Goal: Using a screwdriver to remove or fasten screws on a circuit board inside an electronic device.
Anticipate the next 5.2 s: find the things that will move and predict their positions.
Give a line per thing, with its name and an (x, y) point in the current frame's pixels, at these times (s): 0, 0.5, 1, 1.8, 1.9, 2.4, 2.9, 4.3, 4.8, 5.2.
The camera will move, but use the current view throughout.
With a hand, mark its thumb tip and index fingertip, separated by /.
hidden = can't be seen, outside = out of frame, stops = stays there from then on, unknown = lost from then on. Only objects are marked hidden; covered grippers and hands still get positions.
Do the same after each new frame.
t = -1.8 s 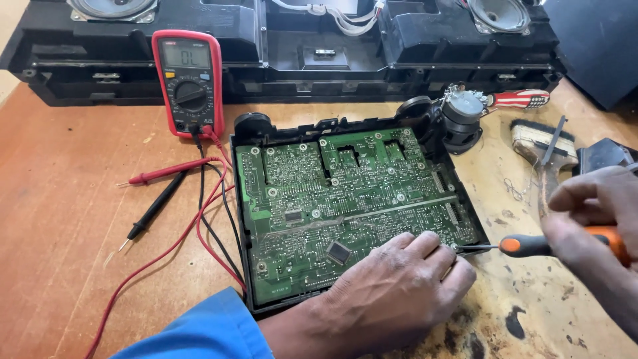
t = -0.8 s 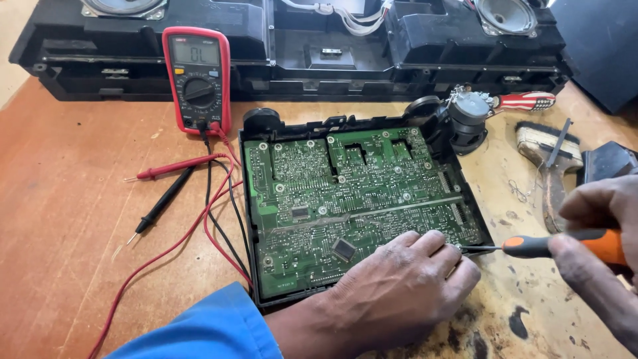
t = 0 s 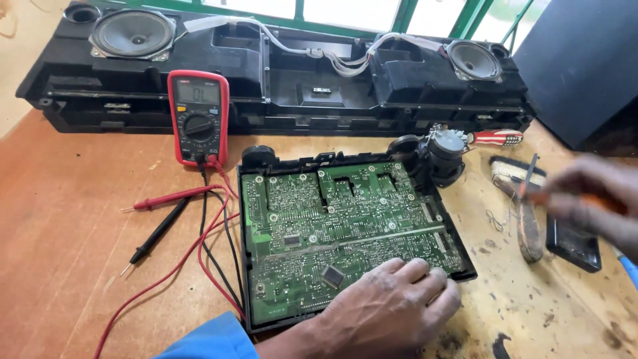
orange and grey screwdriver: (563, 200) (446, 125) (445, 125) (484, 132) (482, 137) (475, 189) (462, 196) (440, 206) (496, 186) (528, 203)
small metal screw: hidden hidden hidden (456, 149) (454, 160) hidden hidden hidden (443, 218) (443, 218)
left hand: (444, 306)/(447, 287) (441, 311)/(453, 278) (441, 308)/(453, 278) (436, 306)/(451, 280) (436, 307)/(451, 280) (437, 299)/(443, 280) (437, 300)/(442, 281) (439, 308)/(437, 295) (445, 317)/(448, 290) (485, 325)/(449, 237)
right hand: (540, 205)/(535, 203) (433, 140)/(439, 137) (432, 133)/(441, 131) (461, 147)/(460, 154) (458, 155)/(465, 160) (454, 212)/(455, 213) (444, 219)/(443, 221) (453, 222)/(456, 216) (501, 208)/(509, 183) (519, 208)/(531, 190)

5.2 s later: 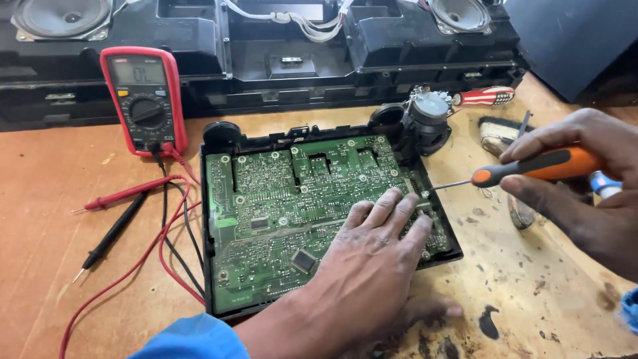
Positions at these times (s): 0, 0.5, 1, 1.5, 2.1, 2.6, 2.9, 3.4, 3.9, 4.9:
orange and grey screwdriver: (513, 172) (505, 175) (498, 178) (494, 164) (479, 161) (480, 158) (475, 163) (474, 162) (477, 159) (480, 158)
left hand: (466, 311)/(431, 214) (462, 310)/(433, 215) (461, 311)/(430, 218) (460, 316)/(432, 221) (450, 326)/(432, 221) (450, 326)/(432, 221) (450, 326)/(434, 219) (447, 325)/(434, 220) (451, 326)/(434, 220) (453, 320)/(431, 223)
right hand: (504, 178)/(518, 157) (492, 183)/(503, 167) (477, 190)/(494, 168) (453, 170)/(495, 149) (476, 140)/(495, 134) (467, 130)/(495, 136) (481, 141)/(490, 137) (477, 138)/(496, 134) (478, 120)/(496, 135) (487, 131)/(496, 123)

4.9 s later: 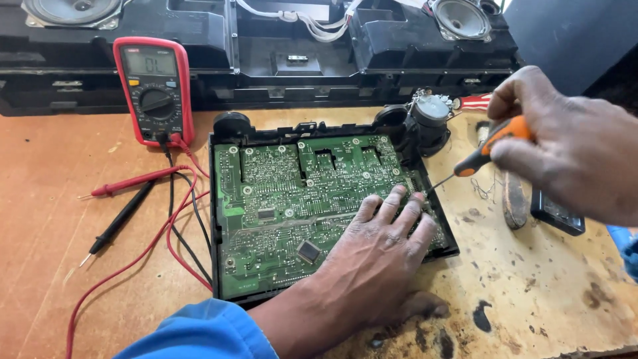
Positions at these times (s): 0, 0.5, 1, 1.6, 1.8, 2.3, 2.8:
orange and grey screwdriver: (480, 157) (476, 159) (476, 166) (485, 159) (482, 161) (485, 163) (435, 155)
left hand: (450, 309)/(431, 217) (449, 307)/(432, 218) (457, 301)/(433, 217) (450, 308)/(433, 216) (449, 307)/(431, 218) (432, 256)/(429, 218) (423, 242)/(415, 248)
right hand: (488, 131)/(496, 124) (487, 144)/(488, 126) (480, 142)/(494, 141) (481, 119)/(501, 133) (487, 150)/(501, 133) (483, 153)/(501, 123) (440, 172)/(472, 179)

